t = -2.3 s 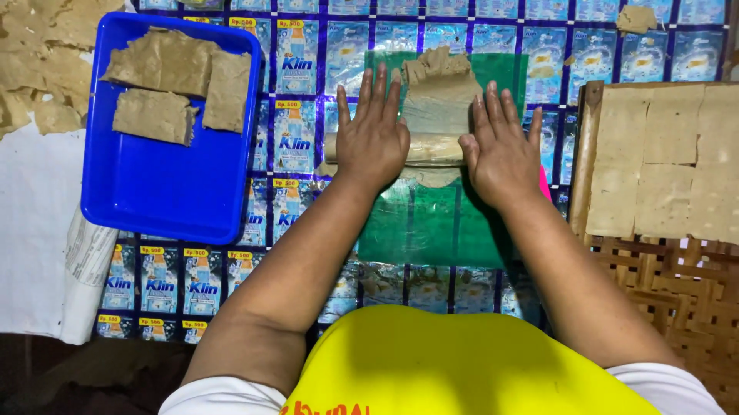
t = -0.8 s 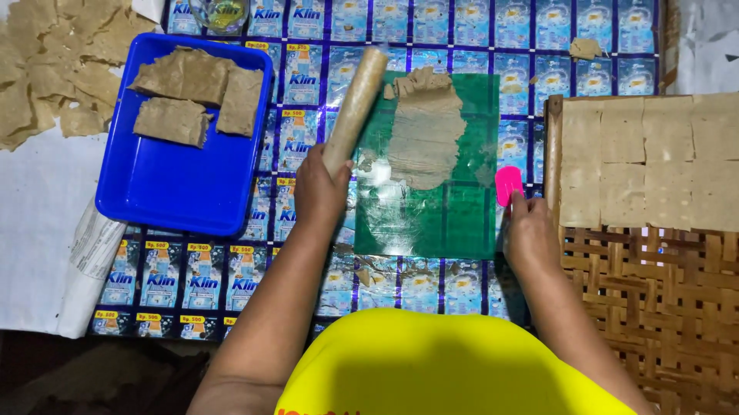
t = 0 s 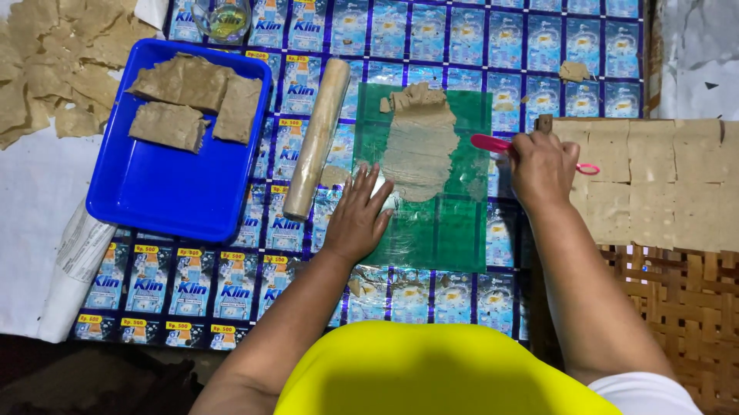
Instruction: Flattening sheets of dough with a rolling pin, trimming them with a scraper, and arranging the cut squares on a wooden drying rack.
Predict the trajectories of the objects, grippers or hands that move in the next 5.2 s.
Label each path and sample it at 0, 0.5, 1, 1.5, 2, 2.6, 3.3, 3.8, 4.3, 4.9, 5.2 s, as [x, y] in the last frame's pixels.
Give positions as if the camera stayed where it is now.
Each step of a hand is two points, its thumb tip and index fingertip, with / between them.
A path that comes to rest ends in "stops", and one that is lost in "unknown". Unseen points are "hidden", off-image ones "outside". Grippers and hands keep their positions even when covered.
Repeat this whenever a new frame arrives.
pink plastic scraper: [525, 153] [500, 129] [465, 126] [447, 130] [491, 187] [469, 192] [426, 210] [456, 234] [449, 219] [454, 180] [455, 158]
left hand: [390, 209]/[392, 181] [396, 211]/[399, 187] [394, 211]/[399, 185] [395, 213]/[398, 188] [398, 213]/[400, 195] [400, 214]/[399, 197] [375, 203]/[380, 177] [407, 231]/[413, 220] [407, 229]/[412, 219] stops
right hand: [510, 153]/[516, 154] [489, 131]/[491, 133] [458, 136]/[459, 131] [443, 138]/[442, 131] [489, 195]/[489, 192] [466, 196]/[467, 195] [426, 217]/[424, 214] [451, 239]/[461, 244] [446, 223]/[455, 224] [451, 187]/[459, 186] [452, 165]/[462, 162]

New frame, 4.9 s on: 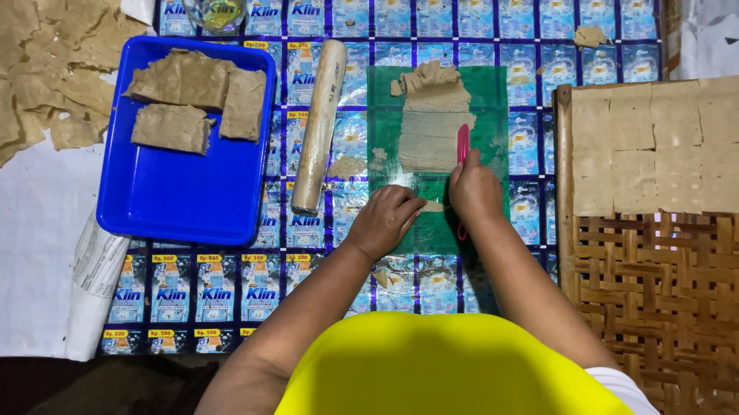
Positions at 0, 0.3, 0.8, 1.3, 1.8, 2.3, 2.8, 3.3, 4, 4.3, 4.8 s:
pink plastic scraper: [463, 159] [463, 137] [447, 183] [429, 196] [430, 170] [431, 128] [492, 211] [490, 100] [478, 105] [463, 86] [477, 126]
ragged sheet of dough: [434, 118] [434, 118] [434, 118] [434, 118] [434, 118] [434, 118] [434, 118] [431, 89] [429, 86] [421, 85] [437, 66]
left hand: [419, 210]/[421, 203] [419, 208]/[419, 203] [422, 211]/[417, 202] [413, 213]/[416, 207] [410, 211]/[413, 205] [412, 209]/[413, 204] [409, 209]/[410, 204] [409, 208]/[410, 203] [406, 202]/[409, 191] [405, 201]/[410, 192] [397, 143]/[411, 136]
right hand: [460, 167]/[468, 165] [460, 143]/[470, 140] [445, 190]/[454, 189] [425, 205]/[434, 205] [427, 177]/[434, 177] [430, 133]/[436, 134] [497, 221]/[485, 198] [501, 100]/[490, 101] [488, 106]/[492, 109] [470, 84]/[477, 90] [480, 130]/[484, 136]

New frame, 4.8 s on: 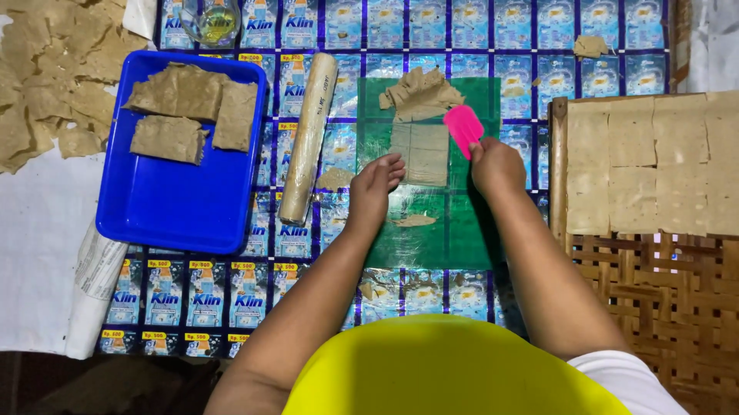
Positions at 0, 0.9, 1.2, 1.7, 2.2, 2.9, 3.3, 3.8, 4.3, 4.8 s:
pink plastic scraper: [473, 143] [482, 174] [497, 164] [497, 164] [497, 164] [497, 164] [497, 164] [497, 164] [500, 161] [457, 220]
cut dough square: [427, 154] [406, 180] [424, 200] [522, 223] outside outside outside outside hidden hidden
left hand: [382, 164]/[397, 156] [352, 158]/[392, 166] [375, 155]/[418, 178] [490, 176]/[508, 193] [589, 247]/[597, 217] [594, 243]/[598, 213] [598, 242]/[600, 213] [599, 239]/[600, 212] [481, 226]/[489, 205] [412, 237]/[399, 213]
right hand: [472, 149]/[479, 155] [476, 200]/[487, 173] [488, 180]/[456, 182] [598, 220]/[559, 219] outside outside outside outside [522, 184]/[514, 167] [475, 230]/[463, 223]

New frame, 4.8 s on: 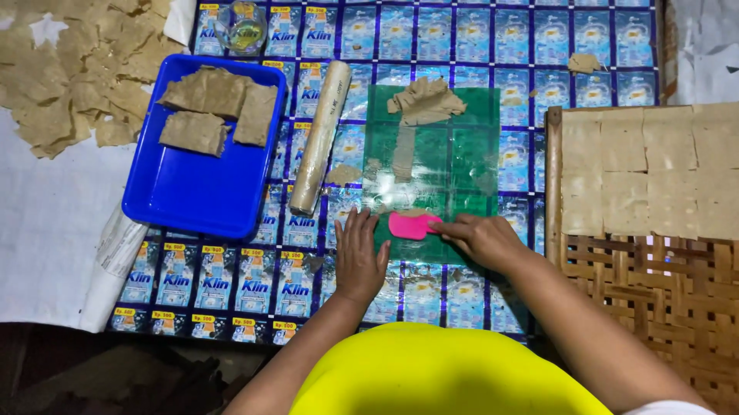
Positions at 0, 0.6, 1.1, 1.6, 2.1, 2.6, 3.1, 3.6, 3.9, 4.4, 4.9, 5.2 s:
wooden rolling pin: [321, 137] [321, 137] [321, 137] [321, 137] [321, 137] [321, 137] [317, 139] [415, 122] [429, 114] [425, 127] stops
pink plastic scraper: [433, 227] [458, 122] [452, 118] [508, 150] [506, 148] [504, 147] [504, 154] [494, 171] stops
ragged sheet of dough: [425, 103] [410, 102] [415, 97] [440, 89] [432, 73] [436, 80] [421, 66] [421, 66] [421, 66] [419, 59] [422, 64] [422, 58]
left hand: [388, 240]/[376, 217] [387, 228]/[383, 200] [370, 233]/[377, 223] [437, 109]/[434, 105] [434, 114]/[427, 79] [427, 130]/[433, 111] [351, 134]/[342, 96] [376, 147]/[390, 104] [414, 112]/[406, 92] [396, 94]/[387, 104] [392, 87]/[392, 55] [392, 97]/[386, 64]
right hand: [447, 235]/[437, 230] [465, 144]/[459, 133] [453, 143]/[465, 112] [507, 168]/[509, 163] [442, 101]/[431, 74] [433, 130]/[434, 125] [488, 178]/[499, 157] [463, 94]/[475, 64] [458, 82]/[474, 104] [457, 96]/[468, 114] [462, 88]/[466, 57] [452, 88]/[469, 62]

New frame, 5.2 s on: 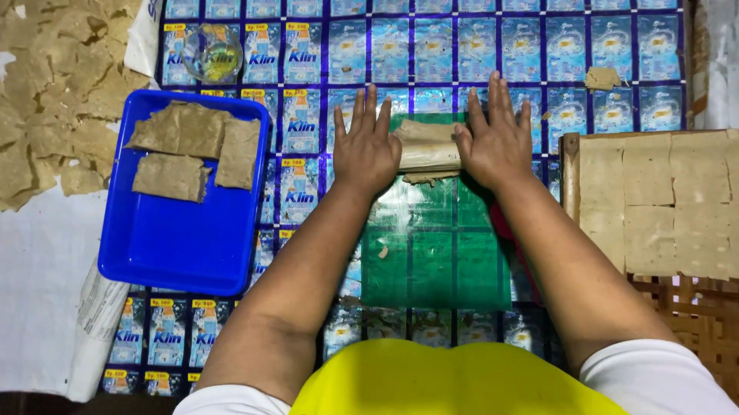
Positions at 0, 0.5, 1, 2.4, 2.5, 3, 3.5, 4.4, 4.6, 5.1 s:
wooden rolling pin: [430, 156] [430, 181] [429, 157] [431, 163] [431, 165] [427, 202] [429, 210] [426, 207] [422, 219] [424, 216]
ragged sheet of dough: [430, 144] [431, 158] [431, 165] [433, 186] [432, 185] [427, 176] stops
left hand: [392, 136]/[383, 99] [400, 172]/[388, 145] [390, 129]/[385, 96] [391, 129]/[383, 91] [392, 135]/[385, 99] [392, 212]/[391, 183] [388, 214]/[396, 191] [397, 192]/[389, 167] [395, 226]/[389, 193] [403, 221]/[388, 187]
right hand: [458, 124]/[474, 92] [457, 175]/[484, 137] [457, 126]/[473, 92] [458, 123]/[479, 87] [456, 129]/[478, 92] [453, 216]/[473, 174] [471, 228]/[469, 188] [451, 198]/[473, 161] [450, 229]/[474, 189] [447, 221]/[475, 181]

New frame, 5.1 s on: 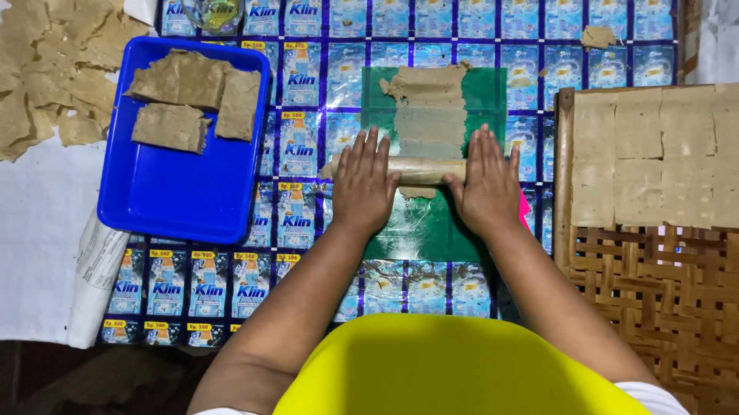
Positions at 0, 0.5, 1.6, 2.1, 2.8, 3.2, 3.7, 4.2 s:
wooden rolling pin: [423, 171] [427, 132] [415, 194] [426, 164] [422, 170] [420, 208] [424, 153] [425, 122]
pink plastic scraper: [524, 213] [524, 213] [524, 213] [495, 218] [511, 235] [518, 243] stops
ragged sheet of dough: [430, 124] [426, 151] [427, 135] [430, 130] [433, 132] [433, 140] [428, 125] [427, 151]
left hand: [401, 173]/[387, 139] [394, 84]/[380, 52] [388, 212]/[383, 178] [403, 150]/[389, 126] [387, 153]/[386, 130] [383, 226]/[380, 191] [396, 120]/[382, 92] [394, 47]/[368, 14]
right hand: [445, 176]/[474, 135] [451, 82]/[471, 53] [441, 215]/[470, 174] [482, 219]/[506, 187] [452, 153]/[478, 119] [451, 232]/[478, 192] [449, 126]/[473, 90] [457, 46]/[478, 22]

